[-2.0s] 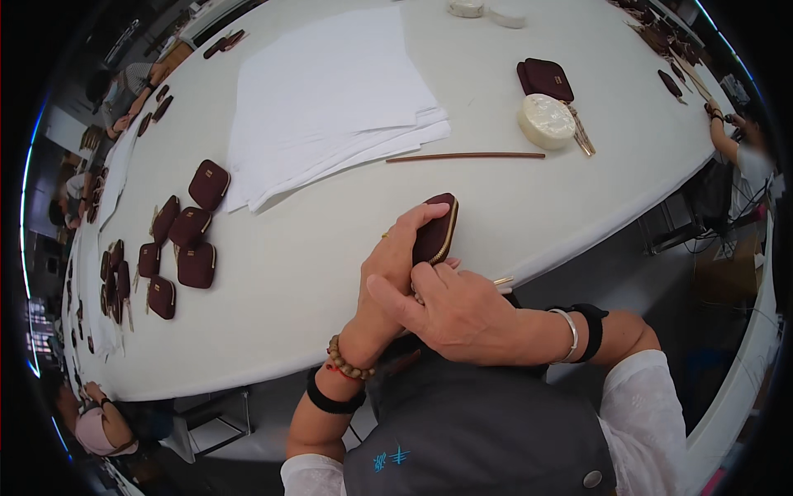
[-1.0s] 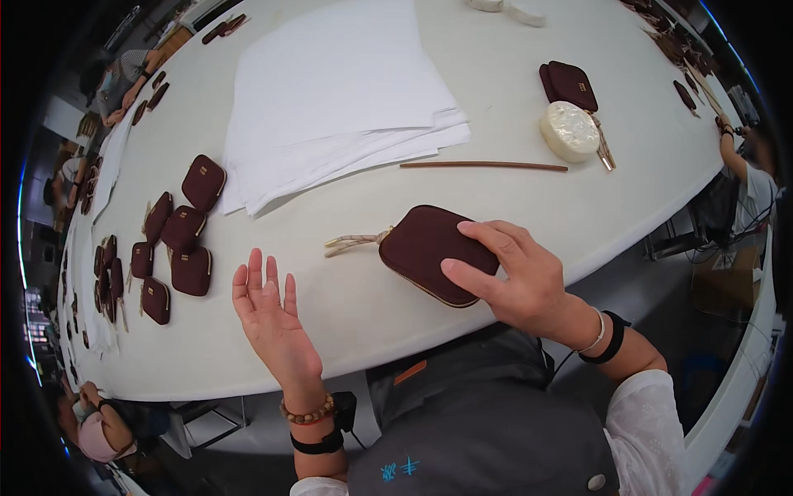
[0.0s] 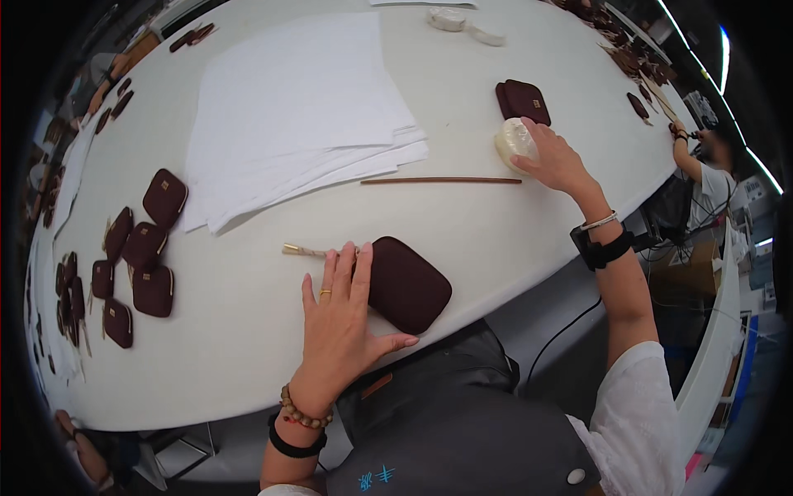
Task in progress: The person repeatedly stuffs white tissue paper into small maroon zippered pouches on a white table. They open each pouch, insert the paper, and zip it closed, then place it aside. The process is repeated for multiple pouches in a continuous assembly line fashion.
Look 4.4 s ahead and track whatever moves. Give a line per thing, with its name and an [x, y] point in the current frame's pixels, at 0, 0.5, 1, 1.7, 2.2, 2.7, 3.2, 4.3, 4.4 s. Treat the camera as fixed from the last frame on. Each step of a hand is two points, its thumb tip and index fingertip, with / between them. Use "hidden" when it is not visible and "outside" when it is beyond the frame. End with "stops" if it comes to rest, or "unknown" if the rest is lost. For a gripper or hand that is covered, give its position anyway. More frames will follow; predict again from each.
maroon zippered pouch: [408, 284] [408, 284] [408, 284] [408, 284] [408, 284] [413, 260] [370, 292] [404, 315] [393, 314]
round cream-colored block: [517, 145] [476, 170] [398, 256] [480, 241] [398, 245] [476, 164] stops
left hand: [403, 340]/[360, 249] [350, 323]/[305, 267] [353, 340]/[318, 287] [357, 340]/[333, 292] [400, 339]/[359, 291] [421, 305]/[366, 252] [329, 300]/[300, 263] [407, 324]/[368, 278] [397, 321]/[361, 279]
right hand: [510, 156]/[518, 115] [466, 219]/[463, 124] [403, 322]/[354, 268] [432, 321]/[397, 276] [403, 280]/[389, 218] [422, 245]/[409, 208] [432, 277]/[420, 255] [403, 277]/[392, 264] [407, 280]/[396, 268]

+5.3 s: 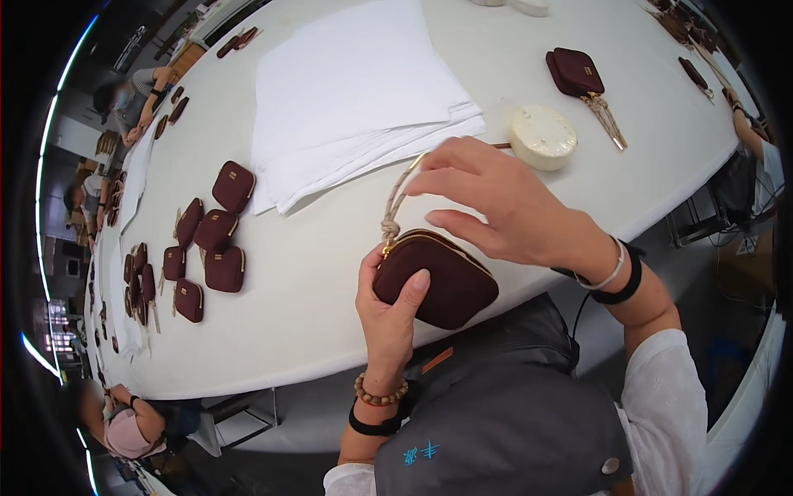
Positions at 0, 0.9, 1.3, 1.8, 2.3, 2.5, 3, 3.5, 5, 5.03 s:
maroon zippered pouch: [436, 280] [433, 285] [426, 288] [427, 294] [444, 288] [444, 308] [460, 341] [452, 355] [474, 352] [474, 353]
left hand: [428, 271]/[400, 243] [412, 312]/[408, 304] [421, 318]/[417, 322] [432, 315]/[425, 314] [436, 321]/[425, 318] [442, 318]/[419, 306] [431, 336]/[434, 299] [430, 344]/[436, 336] [450, 345]/[455, 335] [449, 343]/[455, 334]
right hand: [436, 228]/[423, 199] [461, 309]/[455, 301] [455, 307]/[445, 295] [436, 294]/[436, 298] [451, 318]/[457, 295] [451, 312]/[465, 289] [457, 316]/[481, 307] [454, 347]/[482, 331] [484, 344]/[495, 335] [484, 344]/[495, 336]

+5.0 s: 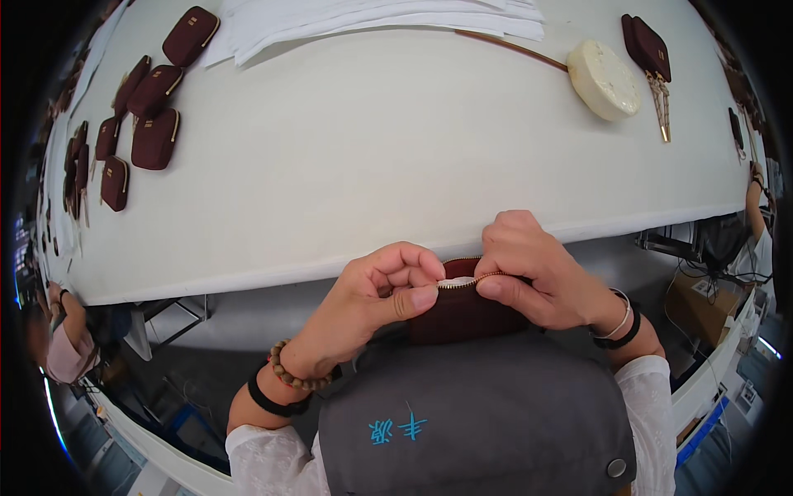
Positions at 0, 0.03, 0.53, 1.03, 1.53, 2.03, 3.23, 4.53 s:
maroon zippered pouch: [463, 305] [463, 305] [456, 305] [453, 301] [459, 298] [450, 247] [432, 211] [478, 194]
left hand: [435, 289]/[440, 273] [433, 285]/[440, 272] [431, 271]/[431, 270] [420, 268]/[411, 256] [407, 274]/[398, 235] [340, 214]/[328, 168] [462, 259]/[431, 140] [450, 240]/[441, 199]
right hand: [478, 298]/[490, 286] [478, 296]/[490, 287] [481, 287]/[497, 288] [494, 278]/[506, 272] [518, 271]/[519, 285] [524, 273]/[531, 268] [458, 211]/[449, 160] [427, 251]/[446, 242]

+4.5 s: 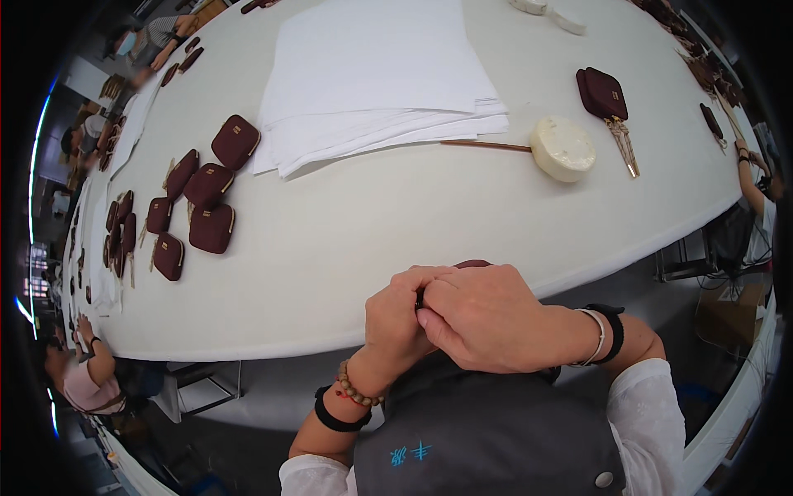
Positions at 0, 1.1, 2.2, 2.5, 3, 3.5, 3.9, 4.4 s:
maroon zippered pouch: [468, 268] [457, 258] [448, 256] [457, 266] [449, 264] [438, 279] [469, 287] [475, 276]
left hand: [453, 305]/[439, 275] [462, 290]/[472, 243] [412, 247]/[399, 210] [343, 249]/[330, 224] [343, 275]/[316, 234] [416, 312]/[394, 252] [443, 321]/[453, 256] [460, 315]/[405, 244]
right hand: [431, 311]/[446, 304] [462, 309]/[474, 306] [471, 267]/[465, 227] [474, 270]/[488, 246] [415, 314]/[395, 240] [434, 272]/[419, 190] [515, 257]/[527, 198] [491, 287]/[499, 222]

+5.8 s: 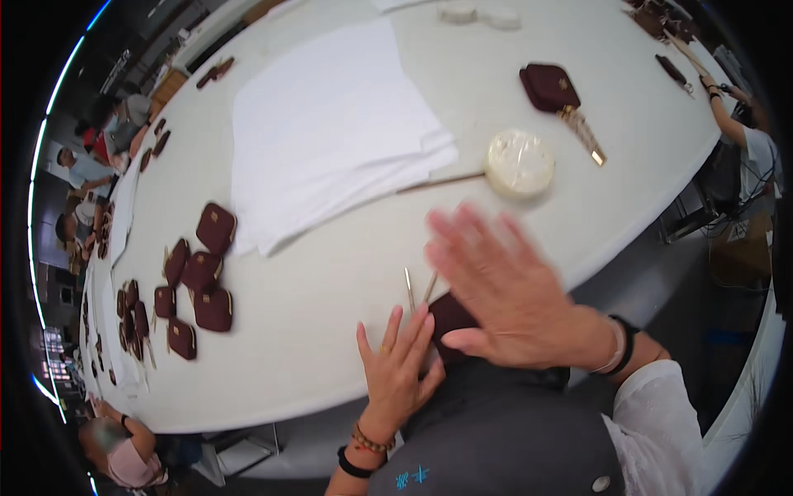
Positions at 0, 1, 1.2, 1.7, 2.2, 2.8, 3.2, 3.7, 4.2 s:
maroon zippered pouch: [451, 322] [485, 317] [481, 319] [249, 287] [196, 299] [188, 299] stops
maroon zippered pouch: [551, 87] [551, 87] [551, 87] [551, 87] [551, 87] [551, 87] [551, 87] [545, 89] [410, 290]
left hand: [433, 357]/[431, 315] [464, 341]/[476, 293] [469, 332]/[465, 290] [206, 292]/[214, 279] [232, 265]/[203, 244] [254, 261]/[236, 234] [203, 295]/[175, 284] [353, 329]/[340, 296] [401, 322]/[381, 280]
right hand: [451, 327]/[438, 252] [499, 319]/[492, 251] [505, 338]/[485, 279] [486, 289]/[482, 287] [488, 280]/[486, 283] [474, 289]/[474, 289] [521, 214]/[522, 210] [553, 97]/[562, 94] [444, 280]/[438, 264]

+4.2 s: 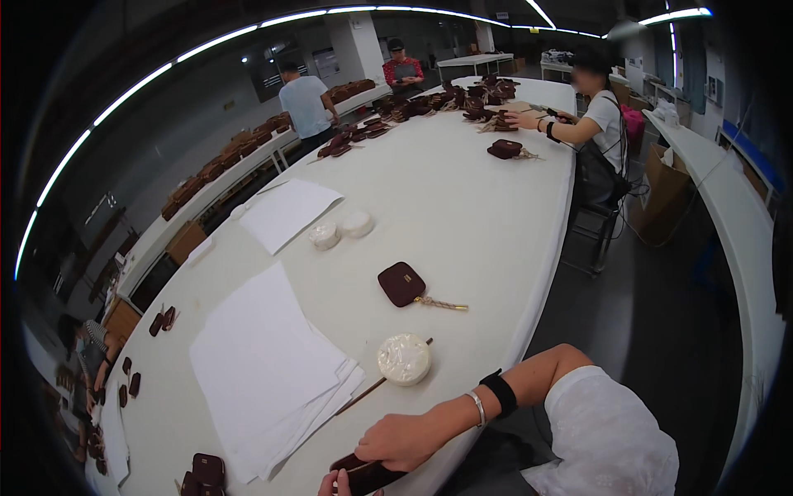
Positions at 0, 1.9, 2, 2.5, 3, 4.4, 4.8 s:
maroon zippered pouch: [367, 474] outside outside outside outside outside outside
white tissue paper sheet: [264, 362] [264, 362] [264, 362] [264, 372] [260, 364] [255, 370] [247, 348]
left hand: [374, 493]/[344, 475] outside outside outside outside outside outside
right hand: [387, 459]/[378, 452] [410, 340]/[393, 335] [396, 326]/[389, 323] [303, 389]/[306, 376] [302, 388]/[303, 374] [299, 393]/[302, 386] [262, 351]/[269, 348]

